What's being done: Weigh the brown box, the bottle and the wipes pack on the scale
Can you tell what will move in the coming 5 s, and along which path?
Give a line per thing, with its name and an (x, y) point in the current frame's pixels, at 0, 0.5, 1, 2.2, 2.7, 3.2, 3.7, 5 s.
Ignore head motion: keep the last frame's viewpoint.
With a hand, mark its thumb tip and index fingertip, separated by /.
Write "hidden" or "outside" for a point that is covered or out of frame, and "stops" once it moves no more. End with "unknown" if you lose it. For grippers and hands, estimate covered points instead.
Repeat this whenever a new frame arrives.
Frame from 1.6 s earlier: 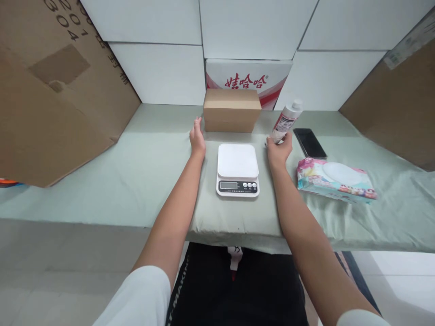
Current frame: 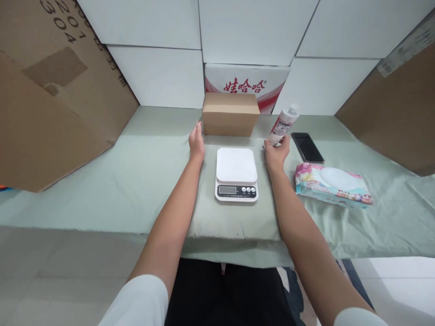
white bottle with pink label: (283, 125) (287, 125) (249, 138) (278, 123) (281, 125) (285, 123) stops
colorful wet wipes pack: (332, 186) (332, 186) (332, 186) (332, 186) (332, 186) (332, 186) (336, 186) (239, 155)
left hand: (198, 122)/(201, 119) (197, 122)/(203, 120) (197, 122)/(203, 121) (197, 122)/(203, 121) (196, 122)/(202, 121) (300, 176)/(293, 150) (324, 202)/(312, 160) (221, 169)/(219, 140)
right hand: (266, 142)/(276, 136) (267, 138)/(276, 135) (236, 161)/(241, 152) (261, 139)/(269, 129) (267, 138)/(279, 127) (367, 197)/(380, 181) (337, 198)/(353, 171) (253, 168)/(256, 142)

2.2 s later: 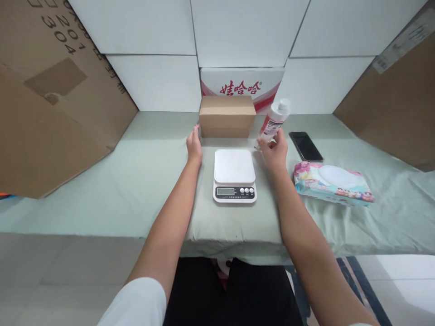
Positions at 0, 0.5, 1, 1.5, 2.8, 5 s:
colorful wet wipes pack: (332, 183) (332, 183) (332, 183) (335, 183) (235, 156) (357, 189)
left hand: (194, 125)/(200, 123) (192, 125)/(199, 124) (296, 174)/(288, 149) (323, 201)/(310, 158) (218, 170)/(215, 142) (331, 193)/(347, 166)
right hand: (257, 139)/(266, 129) (264, 138)/(275, 127) (367, 194)/(380, 178) (337, 197)/(352, 168) (250, 169)/(253, 142) (365, 197)/(375, 177)

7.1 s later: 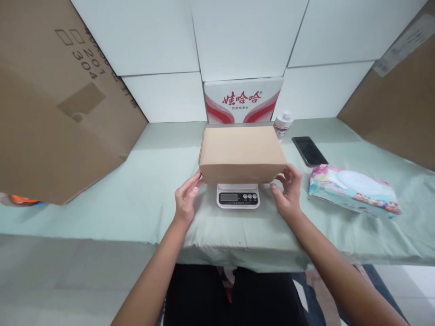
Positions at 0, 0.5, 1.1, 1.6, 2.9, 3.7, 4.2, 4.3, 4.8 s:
small brown cardboard box: (242, 155) (242, 155) (226, 124) (221, 128) stops
white bottle with pink label: (282, 124) (282, 124) (282, 124) (282, 124) (276, 129) (240, 149) (239, 149) (240, 148) (295, 131)
left hand: (197, 185)/(199, 174) (193, 183)/(195, 168) (186, 144)/(190, 137) (190, 141)/(197, 143) (198, 144)/(204, 146) (197, 144)/(203, 146) unknown
right hand: (270, 184)/(282, 165) (276, 180)/(290, 158) (249, 149)/(262, 118) (251, 127)/(245, 126) (256, 150)/(262, 143) (239, 165)/(242, 145) (233, 171)/(235, 159) (234, 169)/(236, 160) (278, 143)/(289, 139)

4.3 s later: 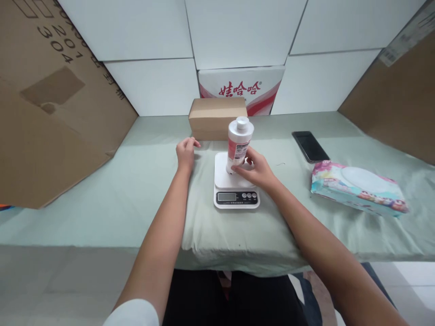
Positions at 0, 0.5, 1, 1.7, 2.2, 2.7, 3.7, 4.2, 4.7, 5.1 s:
white bottle with pink label: (239, 144) (298, 125) stops
colorful wet wipes pack: (358, 188) (358, 188) (358, 188) (358, 188) (361, 190) (349, 178) (237, 159) stops
left hand: (193, 139)/(197, 147) (193, 138)/(196, 146) (193, 138)/(196, 146) (191, 138)/(195, 147) (350, 211)/(334, 161) (335, 203)/(329, 147) (217, 181)/(210, 133) (220, 185)/(215, 137) (223, 181)/(217, 140) (224, 178)/(218, 140)
right hand: (232, 167)/(235, 156) (279, 138)/(291, 134) (277, 143)/(290, 135) (280, 138)/(304, 126) (392, 197)/(399, 184) (400, 175)/(383, 158) (289, 144)/(285, 133) (266, 161)/(264, 139) (252, 176)/(256, 141) (252, 174)/(255, 142)

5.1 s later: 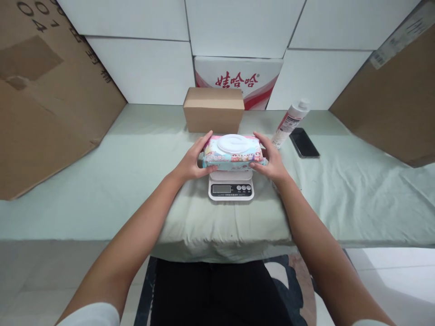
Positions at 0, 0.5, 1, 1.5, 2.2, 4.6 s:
white bottle with pink label: (290, 122) (290, 122) (290, 122) (290, 122) (264, 124) (303, 120)
colorful wet wipes pack: (232, 151) (247, 154) (377, 194) (366, 194) stops
left hand: (219, 170)/(214, 131) (229, 177)/(226, 133) (359, 205)/(359, 173) (196, 131)/(197, 135) (192, 143)/(192, 145) (193, 127)/(184, 118)
right hand: (247, 166)/(251, 134) (262, 175)/(272, 133) (390, 198)/(397, 176) (316, 151)/(334, 134) (241, 150)/(249, 145) unknown

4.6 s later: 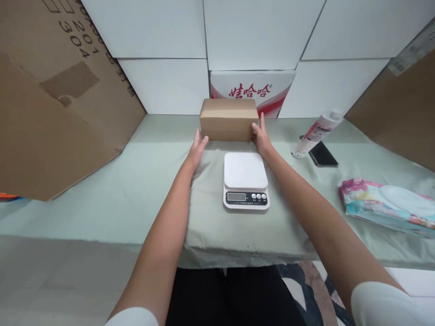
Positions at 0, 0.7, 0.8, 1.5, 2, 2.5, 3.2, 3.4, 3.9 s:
small brown cardboard box: (229, 120) (254, 144) (255, 147) (251, 149) (251, 149) (251, 146) (240, 123) (243, 123) (239, 119)
left hand: (208, 136)/(199, 127) (219, 194)/(211, 167) (218, 197)/(211, 171) (208, 194)/(201, 171) (211, 193)/(202, 170) (213, 190)/(205, 165) (218, 139)/(214, 127) (221, 140)/(215, 130) (221, 142)/(212, 129)

